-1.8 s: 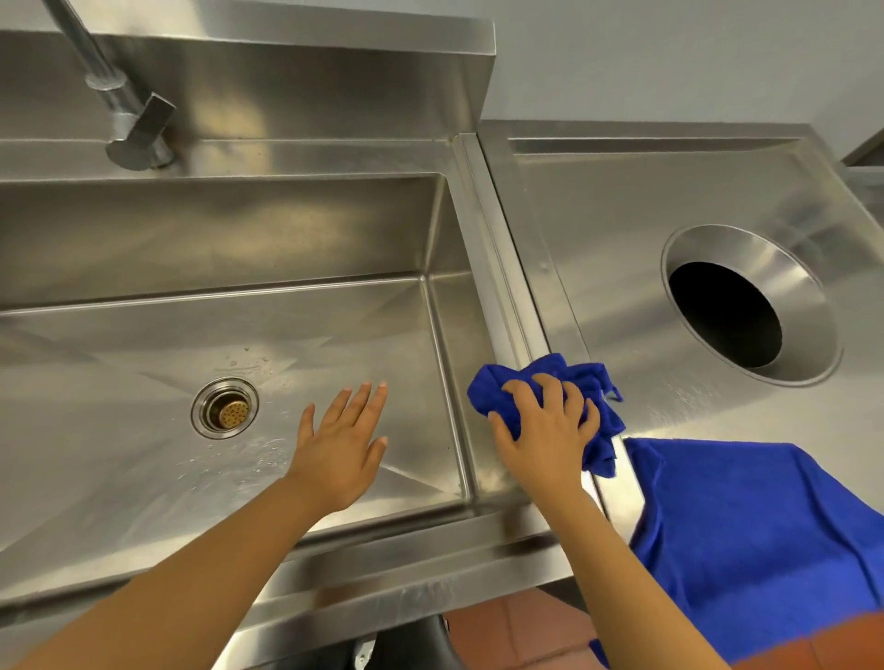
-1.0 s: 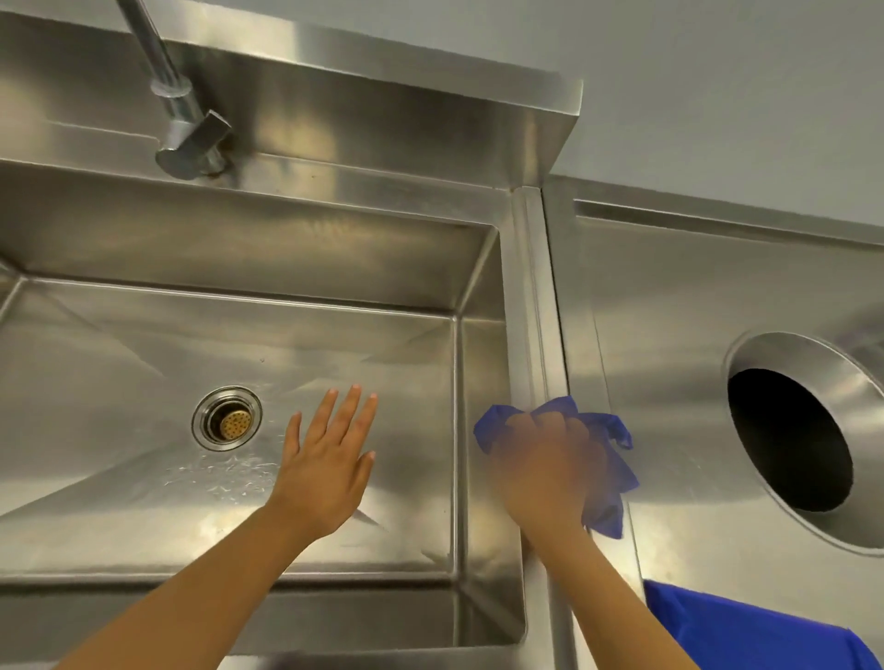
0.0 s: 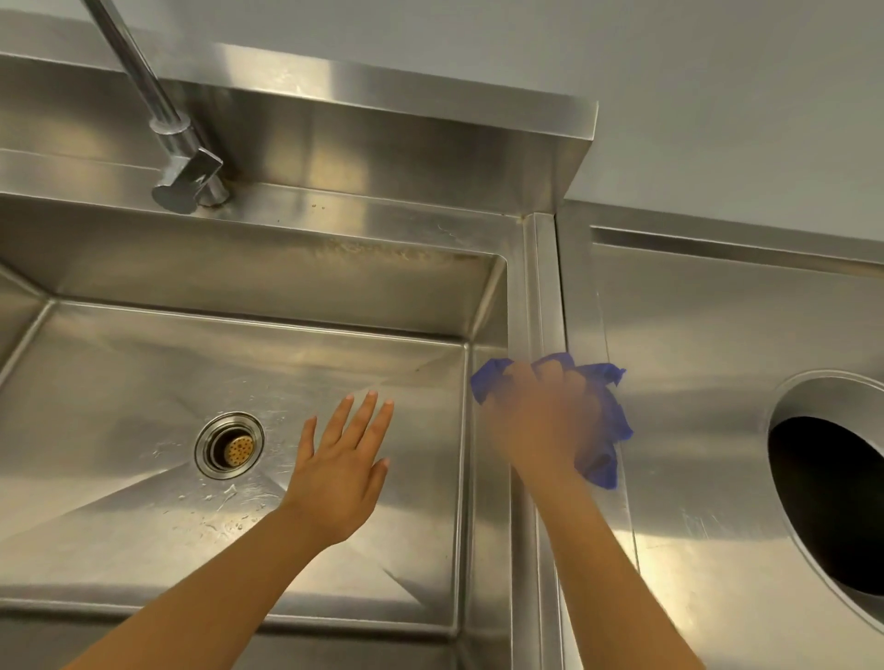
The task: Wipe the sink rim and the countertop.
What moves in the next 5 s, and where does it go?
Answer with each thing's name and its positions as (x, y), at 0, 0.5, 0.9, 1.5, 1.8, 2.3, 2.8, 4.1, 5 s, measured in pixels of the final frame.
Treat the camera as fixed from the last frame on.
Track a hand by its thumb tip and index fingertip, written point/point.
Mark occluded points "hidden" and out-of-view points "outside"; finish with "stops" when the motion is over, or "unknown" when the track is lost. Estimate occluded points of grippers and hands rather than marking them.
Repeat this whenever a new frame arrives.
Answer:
crumpled blue cleaning cloth: (561, 405) (554, 349) (557, 341) (543, 269) (530, 234) (486, 235) (363, 218) (282, 78) (464, 111)
left hand: (389, 450)/(380, 408) (367, 441)/(356, 415) (379, 454)/(370, 417) (388, 334)/(385, 295) (371, 315)/(371, 272) (304, 291)/(303, 267) (264, 289)/(261, 262) (248, 267)/(244, 240) (282, 256)/(278, 225)
right hand: (495, 396)/(514, 375) (494, 352)/(512, 328) (490, 337)/(509, 304) (505, 284)/(520, 251) (498, 227)/(513, 206) (450, 230)/(468, 205) (333, 222)/(341, 190) (257, 90)/(240, 26) (438, 111)/(454, 76)

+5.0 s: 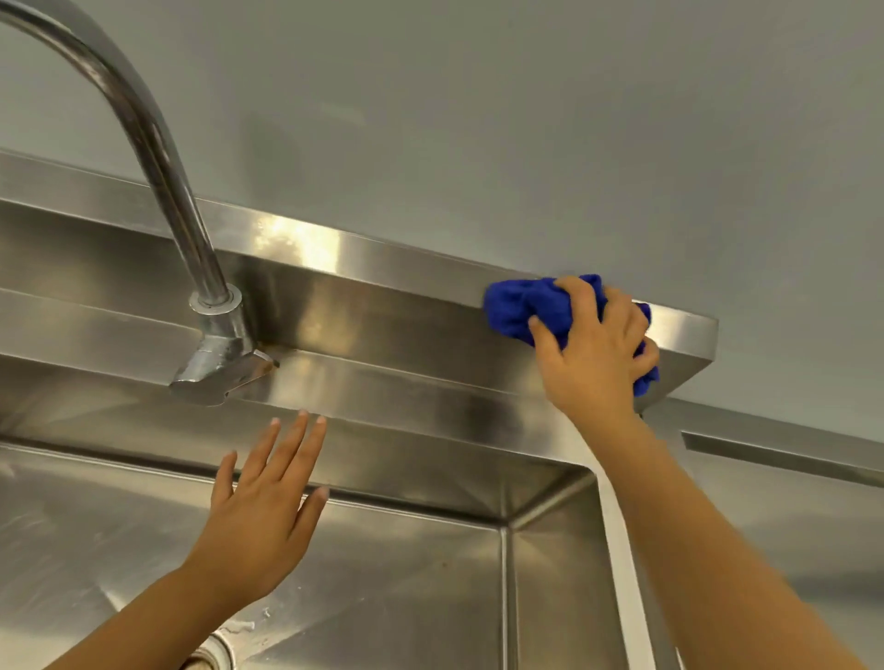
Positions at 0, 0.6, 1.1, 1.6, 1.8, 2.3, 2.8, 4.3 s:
crumpled blue cleaning cloth: (572, 321) (649, 352) (435, 297) (407, 329) (424, 356) (580, 395) (604, 494) outside
left hand: (326, 477)/(321, 420) (376, 467)/(373, 407) (319, 471)/(317, 411) (290, 479)/(289, 420) (303, 471)/(304, 408) (353, 462)/(352, 409) (363, 530)/(355, 476) outside
right hand: (541, 317)/(561, 281) (615, 376)/(615, 331) (398, 333)/(365, 318) (374, 360)/(353, 348) (407, 382)/(388, 373) (573, 422)/(543, 394) (559, 533)/(554, 480) outside

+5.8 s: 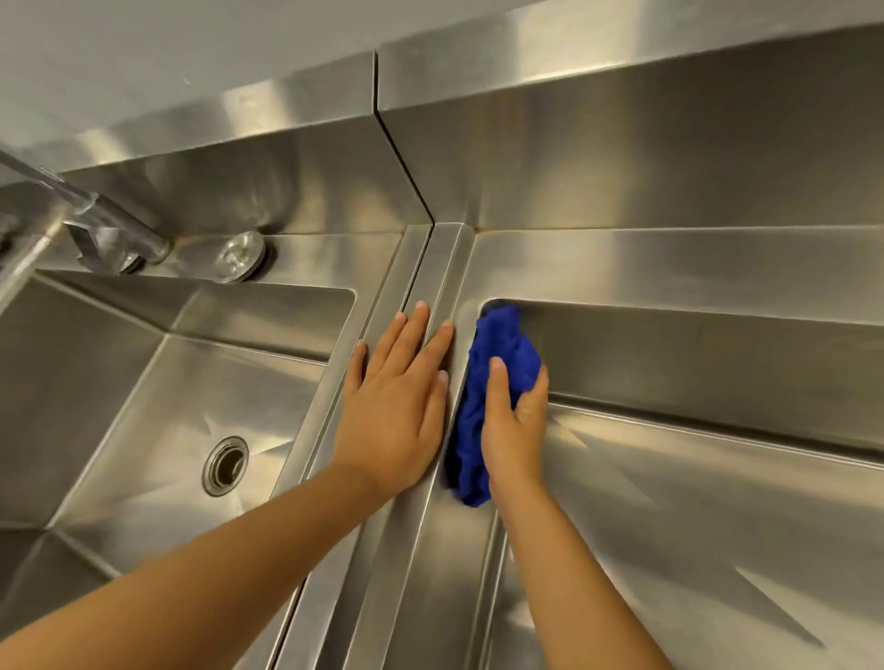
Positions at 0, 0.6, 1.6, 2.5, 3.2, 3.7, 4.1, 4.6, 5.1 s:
crumpled blue cleaning cloth: (492, 394) (514, 438) (522, 447) (472, 512) (476, 496) (490, 499) (510, 493) (497, 558) (486, 625)
left hand: (439, 368)/(448, 317) (441, 373)/(452, 320) (441, 372)/(451, 320) (427, 374)/(430, 319) (411, 426)/(413, 363) stops
right hand: (492, 356)/(507, 344) (517, 391)/(525, 392) (527, 411)/(540, 413) (481, 460)/(488, 451) (486, 457)/(493, 449) (499, 466)/(508, 456) (515, 465)/(534, 453) (508, 531)/(512, 525) (495, 591)/(502, 578)

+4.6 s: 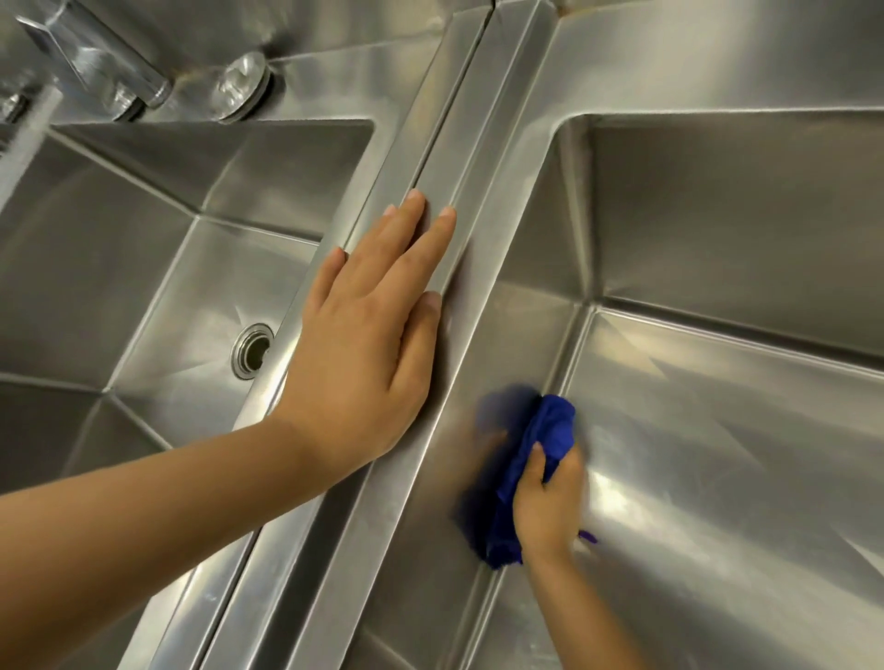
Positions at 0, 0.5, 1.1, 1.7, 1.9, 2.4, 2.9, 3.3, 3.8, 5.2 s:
crumpled blue cleaning cloth: (528, 472) (507, 537) (524, 449) (457, 490) (491, 458) (490, 462) (422, 551) (433, 550) (476, 521) outside
left hand: (421, 293)/(438, 209) (425, 291)/(441, 207) (428, 292)/(444, 205) (425, 289)/(444, 200) (425, 290)/(444, 202) (423, 289)/(445, 202) (354, 419)/(358, 324) (358, 412)/(360, 320) (352, 411)/(355, 324) (330, 473)/(334, 372)
right hand: (544, 446)/(549, 440) (521, 505)/(530, 492) (533, 418)/(536, 417) (466, 448)/(482, 418) (497, 422)/(513, 387) (495, 420)/(506, 397) (394, 506)/(435, 464) (414, 500)/(441, 492) (477, 487)/(494, 463) (393, 616)/(409, 599)

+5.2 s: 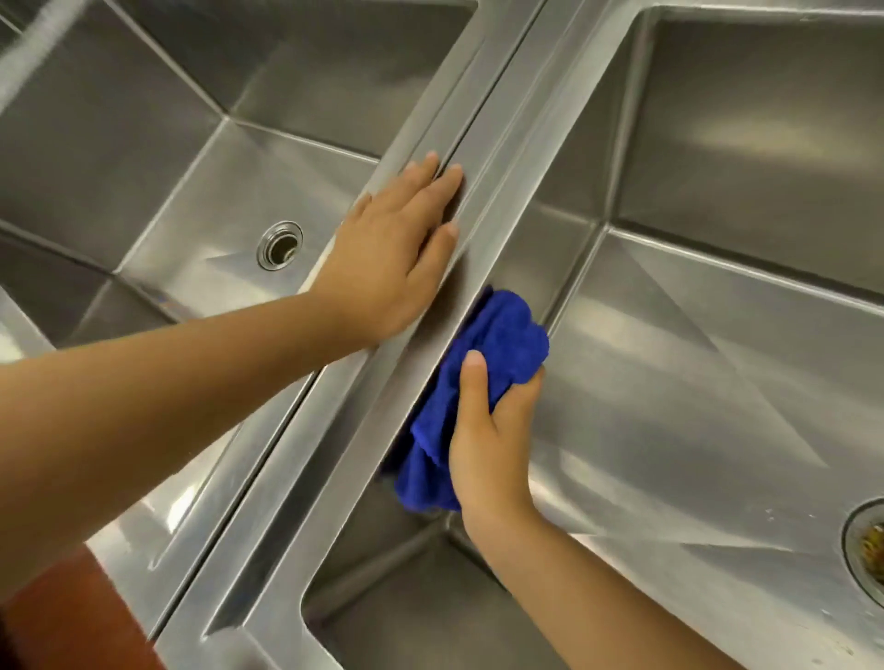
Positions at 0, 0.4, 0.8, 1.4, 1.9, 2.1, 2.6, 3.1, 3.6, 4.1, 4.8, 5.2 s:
crumpled blue cleaning cloth: (470, 391) (480, 397) (482, 402) (501, 418) (484, 456) (443, 502) (418, 529) (408, 526) (412, 525) (443, 516) (419, 662) outside
left hand: (450, 224)/(450, 166) (393, 328)/(399, 256) (392, 329)/(397, 258) (389, 328)/(394, 259) (388, 327)/(392, 258) (389, 327)/(392, 258) (384, 347)/(385, 270) (334, 430)/(346, 355) (330, 430)/(344, 354) (331, 428)/(345, 353) (289, 531)/(284, 435) (282, 580)/(268, 485)
right hand: (473, 346)/(491, 326) (493, 358)/(508, 349) (481, 375)/(504, 356) (510, 392)/(530, 386) (486, 438)/(512, 431) (449, 472)/(473, 448) (415, 499)/(429, 463) (399, 511)/(425, 471) (405, 519)/(428, 488) (437, 511)/(463, 465) (372, 619)/(395, 659) outside/(351, 589)

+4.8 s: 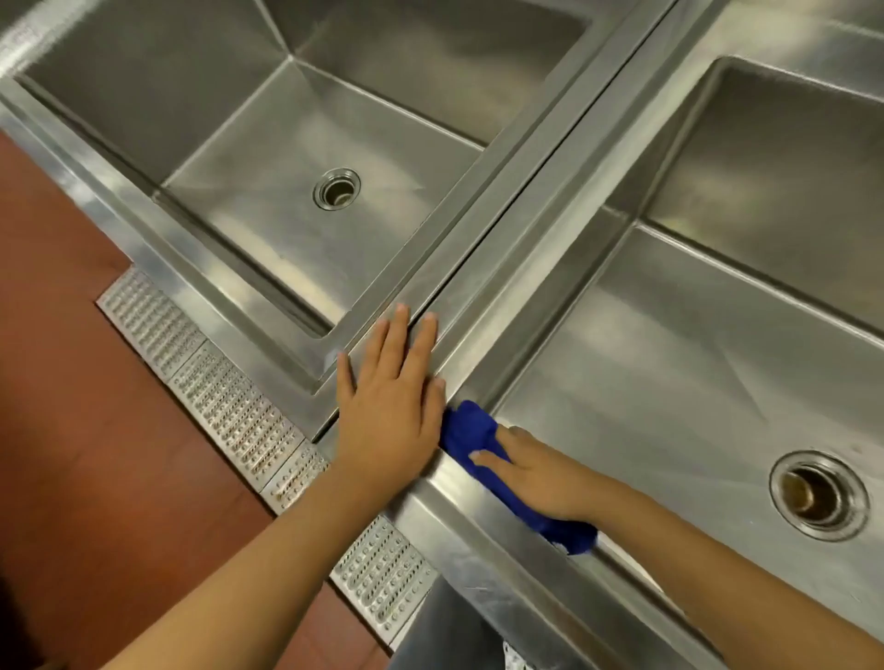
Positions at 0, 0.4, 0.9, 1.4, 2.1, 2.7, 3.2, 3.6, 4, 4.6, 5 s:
crumpled blue cleaning cloth: (508, 474) (522, 497) (503, 482) (515, 483) (523, 497) (549, 521) (572, 538) (610, 572) (636, 594) (594, 558) (607, 560)
left hand: (437, 374)/(427, 315) (432, 403)/(411, 348) (432, 402)/(413, 346) (426, 401)/(403, 351) (428, 403)/(406, 350) (428, 405)/(407, 347) (431, 405)/(410, 347) (469, 439)/(426, 381) (506, 465)/(461, 415) (498, 463)/(457, 410) (496, 465)/(457, 407)
right hand: (473, 449)/(493, 470) (488, 470)/(470, 421) (484, 451)/(464, 427) (495, 461)/(494, 462) (507, 475)/(478, 452) (523, 497)/(501, 477) (541, 516)/(525, 504) (581, 544)/(562, 530) (601, 564)/(586, 552) (571, 535)/(557, 523) (578, 539)/(582, 541)

